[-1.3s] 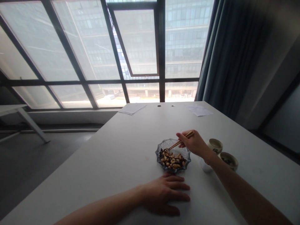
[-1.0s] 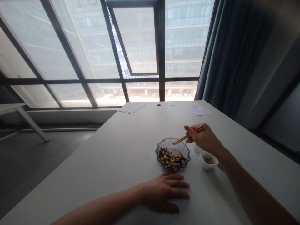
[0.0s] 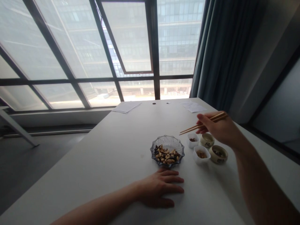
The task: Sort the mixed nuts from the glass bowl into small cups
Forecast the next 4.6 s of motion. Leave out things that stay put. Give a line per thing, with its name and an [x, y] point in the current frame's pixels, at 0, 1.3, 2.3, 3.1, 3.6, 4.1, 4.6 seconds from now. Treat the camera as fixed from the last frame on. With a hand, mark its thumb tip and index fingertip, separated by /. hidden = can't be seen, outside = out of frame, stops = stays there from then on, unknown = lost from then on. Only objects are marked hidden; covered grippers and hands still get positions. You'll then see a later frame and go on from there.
pair of wooden chopsticks: [202, 124] [212, 121] [175, 137] [211, 121] [220, 120] [184, 138] [185, 136]
right hand: [195, 116]/[197, 124] [203, 111]/[206, 119] [168, 133]/[173, 139] [203, 110]/[206, 119] [209, 112]/[215, 118] [177, 136]/[182, 142] [178, 134]/[183, 140]

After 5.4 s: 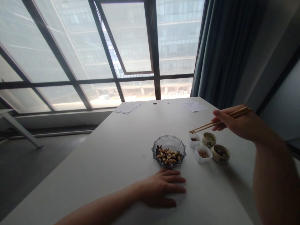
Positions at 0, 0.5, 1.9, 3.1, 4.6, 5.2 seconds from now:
pair of wooden chopsticks: [219, 121] [223, 128] [184, 141] [183, 141] [184, 139] [216, 125]
brown nut: [193, 132] [201, 141] hidden hidden hidden hidden
right hand: [211, 112]/[212, 121] [211, 123]/[215, 128] [175, 139]/[184, 146] [172, 137]/[186, 145] [176, 136]/[184, 143] [207, 119]/[211, 127]

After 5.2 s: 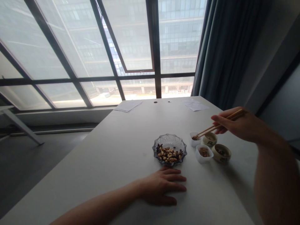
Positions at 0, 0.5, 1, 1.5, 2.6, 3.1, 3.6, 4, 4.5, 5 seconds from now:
pair of wooden chopsticks: [219, 124] [222, 130] [194, 131] [184, 137] [183, 135] [187, 132] [223, 119] [240, 126] [198, 131] [186, 137]
small dark dried fruit: hidden hidden hidden hidden hidden [175, 146] [195, 132] hidden hidden hidden
right hand: [210, 118]/[213, 126] [209, 127]/[217, 136] [186, 127]/[193, 135] [176, 131]/[183, 139] [175, 127]/[181, 136] [180, 121]/[185, 132] [219, 105]/[219, 118] [228, 114]/[233, 123] [186, 129]/[193, 136] [176, 132]/[186, 140]

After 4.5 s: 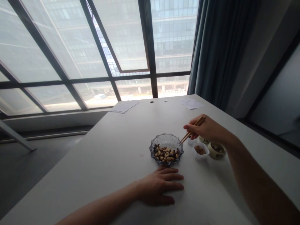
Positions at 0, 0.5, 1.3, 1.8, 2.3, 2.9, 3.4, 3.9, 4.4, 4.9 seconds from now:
pair of wooden chopsticks: [192, 130] [181, 136] [182, 133] [236, 122] [217, 120] [184, 136] [183, 136] [213, 125] [235, 124] [191, 133]
small dark dried fruit: hidden hidden [172, 146] [212, 142] hidden hidden hidden hidden hidden hidden
right hand: [181, 128]/[188, 135] [171, 132]/[181, 139] [174, 122]/[180, 133] [221, 108]/[228, 121] [204, 114]/[208, 120] [173, 135]/[182, 141] [172, 133]/[183, 141] [201, 120]/[205, 127] [222, 117]/[225, 122] [181, 129]/[189, 136]

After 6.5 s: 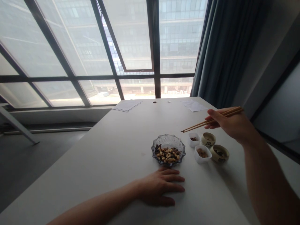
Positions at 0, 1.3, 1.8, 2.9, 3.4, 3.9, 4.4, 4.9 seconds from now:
pair of wooden chopsticks: [212, 121] [184, 136] [210, 121] [185, 139] [185, 136] [182, 136] [214, 121] [195, 132]
right hand: [205, 110]/[206, 118] [176, 128]/[182, 137] [202, 110]/[204, 119] [177, 136]/[183, 144] [176, 131]/[181, 138] [174, 128]/[179, 137] [205, 112]/[208, 120] [185, 125]/[190, 133]

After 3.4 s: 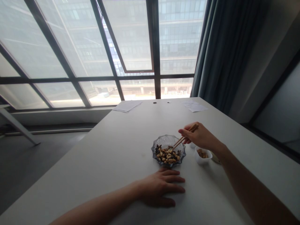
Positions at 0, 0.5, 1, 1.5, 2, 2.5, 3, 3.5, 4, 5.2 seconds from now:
pair of wooden chopsticks: [185, 137] [182, 137] [214, 121] [195, 133] [185, 137] [183, 140] [183, 138] [207, 126] [236, 128] [188, 135]
right hand: [176, 132]/[181, 138] [174, 129]/[179, 138] [205, 112]/[208, 121] [185, 126]/[190, 134] [177, 132]/[184, 140] [174, 134]/[183, 143] [174, 130]/[181, 140] [198, 116]/[202, 127] [221, 117]/[228, 126] [178, 130]/[184, 138]

